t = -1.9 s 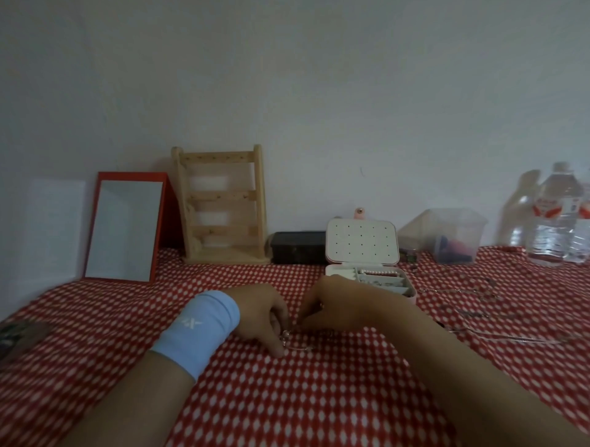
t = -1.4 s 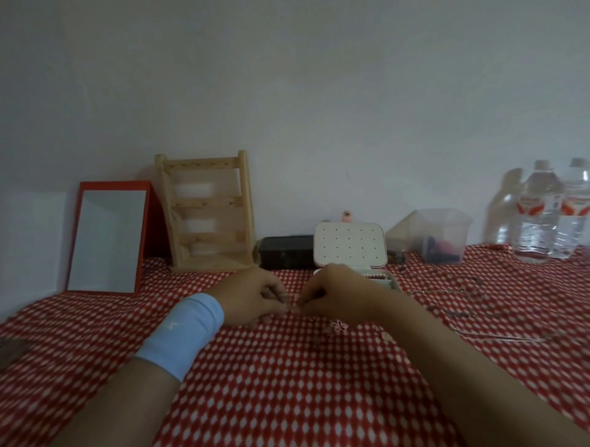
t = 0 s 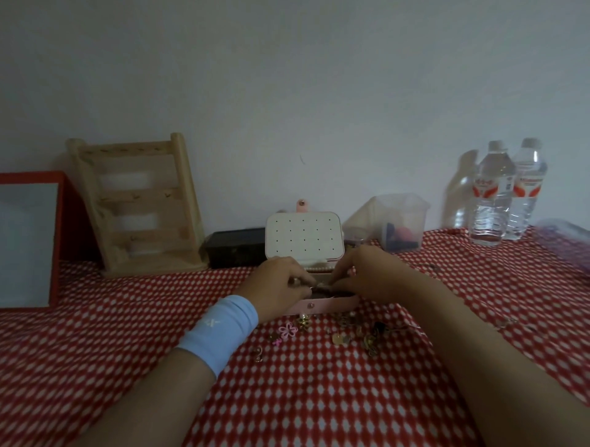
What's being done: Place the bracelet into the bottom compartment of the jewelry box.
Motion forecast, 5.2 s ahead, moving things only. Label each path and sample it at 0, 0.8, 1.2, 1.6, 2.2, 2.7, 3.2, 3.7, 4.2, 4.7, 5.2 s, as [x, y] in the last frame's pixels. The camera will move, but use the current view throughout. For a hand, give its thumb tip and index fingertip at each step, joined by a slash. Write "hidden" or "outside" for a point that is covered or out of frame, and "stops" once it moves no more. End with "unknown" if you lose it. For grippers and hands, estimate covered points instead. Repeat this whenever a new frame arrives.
small silver ring: hidden hidden hidden hidden hidden hidden hidden hidden [298, 268] [263, 257] [272, 261]
left hand: [312, 288]/[318, 282] [300, 270]/[314, 270] [253, 290]/[262, 279] [271, 254]/[278, 246] [258, 350]/[269, 339] [295, 321]/[301, 320] [340, 312]/[358, 311] [341, 301]/[341, 309] [297, 256]/[299, 259] [265, 244]/[269, 250] [263, 260]/[270, 251]
right hand: [332, 284]/[326, 282] [335, 278]/[328, 279] [297, 278]/[287, 278] [312, 251]/[303, 248] [272, 313]/[264, 314] [330, 299]/[321, 296] [356, 312]/[349, 312] [344, 313]/[337, 308] [306, 261]/[304, 263] [291, 262]/[289, 256] [282, 268]/[280, 269]

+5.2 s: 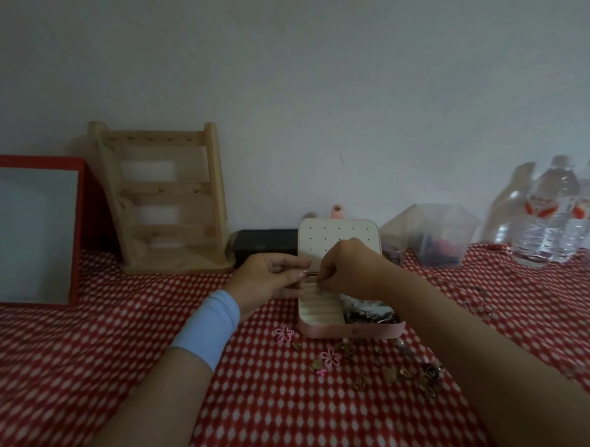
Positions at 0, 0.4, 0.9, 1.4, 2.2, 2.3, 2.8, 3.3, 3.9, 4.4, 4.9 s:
small silver ring: hidden hidden hidden [272, 309] [273, 306] [273, 306] [273, 304] [274, 307] [313, 279] [316, 284] [315, 287]
left hand: [302, 274]/[309, 265] [298, 268]/[306, 262] [302, 265]/[310, 264] [281, 301]/[282, 301] [313, 283]/[315, 275] [314, 283]/[317, 277] [296, 268]/[304, 265] [275, 306]/[276, 300] [314, 284]/[310, 273] [319, 294]/[320, 287] [321, 293]/[315, 282]
right hand: [320, 283]/[317, 284] [313, 263]/[309, 261] [312, 266]/[313, 269] [315, 283]/[307, 278] [316, 283]/[314, 282] [314, 285]/[315, 283] [316, 284]/[315, 285] [309, 275]/[301, 275] [315, 279]/[315, 277] [318, 288]/[316, 287] [318, 291]/[317, 291]

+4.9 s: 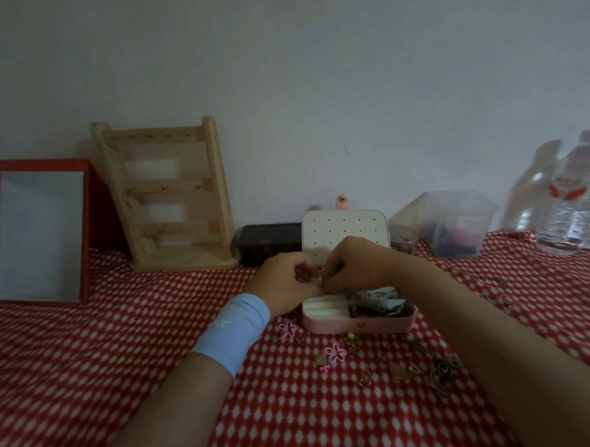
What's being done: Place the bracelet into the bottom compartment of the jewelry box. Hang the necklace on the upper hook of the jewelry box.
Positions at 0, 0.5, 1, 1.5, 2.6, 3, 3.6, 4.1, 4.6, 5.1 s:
small silver ring: [320, 281] [320, 289] [320, 297] [320, 297] hidden hidden hidden hidden hidden hidden
white perforated jewelry box flap: [345, 232] [345, 232] [350, 231] [349, 232] [366, 292] [357, 293] [346, 276] stops
thin silver chain necklace: hidden hidden hidden hidden hidden hidden [489, 302] [443, 293] [391, 199] [341, 207]
left hand: [325, 287]/[319, 276] [320, 249]/[317, 228] [324, 217]/[322, 199] [321, 216]/[317, 210] [362, 321]/[351, 275] [353, 316]/[338, 278] [430, 273]/[435, 269] [436, 292]/[436, 296] [369, 204]/[380, 208] [334, 200]/[337, 210]
right hand: [322, 285]/[322, 285] [338, 239]/[334, 240] [370, 227]/[358, 206] [370, 233]/[364, 208] [397, 282]/[383, 265] [364, 314]/[370, 285] [474, 264]/[462, 263] [446, 292]/[449, 297] [397, 191]/[401, 203] [331, 190]/[332, 199]

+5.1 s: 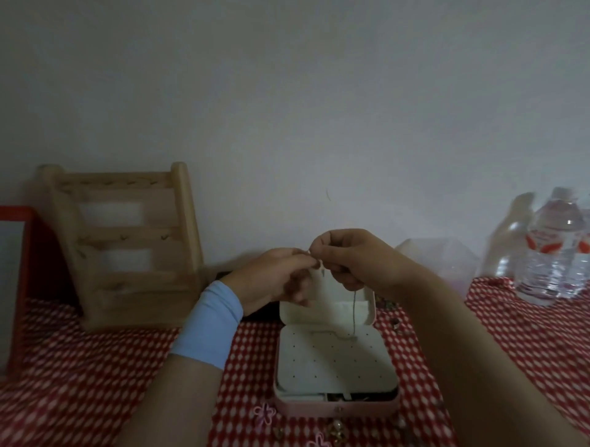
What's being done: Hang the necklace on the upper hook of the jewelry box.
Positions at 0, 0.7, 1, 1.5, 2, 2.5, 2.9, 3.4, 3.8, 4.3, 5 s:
thin silver chain necklace: [324, 271] [295, 260] [290, 265] [291, 260] [289, 261] [292, 263] [293, 265] [296, 287] [307, 284] [306, 297] [305, 292]
left hand: [317, 259]/[321, 271] [290, 241]/[303, 233] [294, 257]/[303, 243] [291, 268]/[296, 273] [291, 252]/[294, 257] [283, 263]/[285, 272] [287, 262]/[269, 288] [289, 278]/[276, 292] [299, 311]/[304, 302] [300, 295]/[302, 297] [301, 303]/[304, 296]
right hand: [314, 249]/[315, 260] [309, 270]/[303, 281] [304, 277]/[295, 283] [298, 250]/[296, 248] [293, 258]/[289, 273] [309, 257]/[309, 271] [307, 262]/[318, 282] [326, 293]/[333, 296] [317, 253]/[318, 256] [317, 291]/[324, 280] [315, 282]/[314, 285]

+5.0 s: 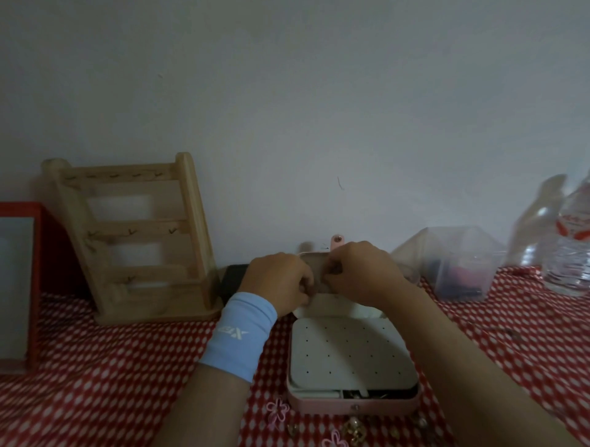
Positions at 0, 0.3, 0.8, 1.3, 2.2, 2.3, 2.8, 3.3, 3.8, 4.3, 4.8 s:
thin silver chain necklace: [317, 285] [314, 279] [311, 286] [303, 284] stops
necklace with dark pendant: hidden hidden hidden hidden [417, 318] [417, 318] [450, 318] [445, 257] [385, 242] [329, 249] [331, 269]
left hand: [313, 296]/[316, 289] [307, 267]/[310, 271] [308, 288]/[305, 287] [306, 270]/[308, 254] [398, 274]/[407, 263] [423, 286]/[430, 281] [435, 322]/[438, 321] [429, 259]/[441, 272] [311, 238]/[306, 241] [274, 204]/[283, 225] [301, 232]/[314, 209]
right hand: [328, 275]/[326, 277] [333, 281]/[332, 281] [319, 291]/[318, 287] [315, 297]/[320, 299] [444, 283]/[430, 282] [450, 296]/[442, 296] [472, 318]/[463, 308] [458, 243]/[463, 269] [397, 223]/[411, 248] [332, 250]/[338, 265] [321, 260]/[316, 270]

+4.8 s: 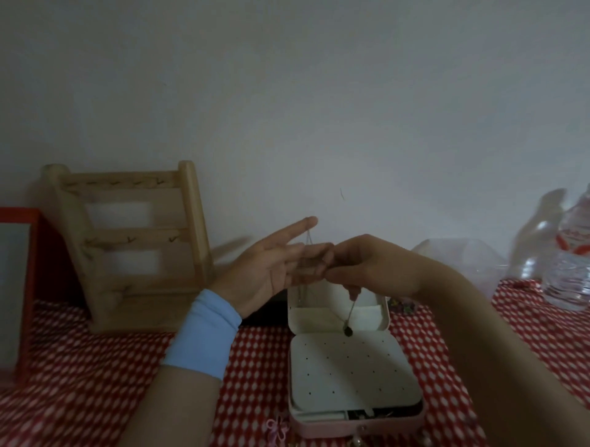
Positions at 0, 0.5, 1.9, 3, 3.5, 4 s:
necklace with dark pendant: [334, 281] [335, 290] [325, 284] [322, 304] stops
left hand: [305, 244]/[317, 220] [319, 277]/[329, 272] [309, 251]/[318, 259] [304, 267]/[297, 286] [318, 298]/[316, 305] [327, 309]/[321, 313]
right hand: [324, 272]/[319, 282] [326, 251]/[326, 247] [326, 235]/[322, 249] [330, 255]/[345, 282] [324, 308]/[331, 302] [320, 303]/[340, 316]

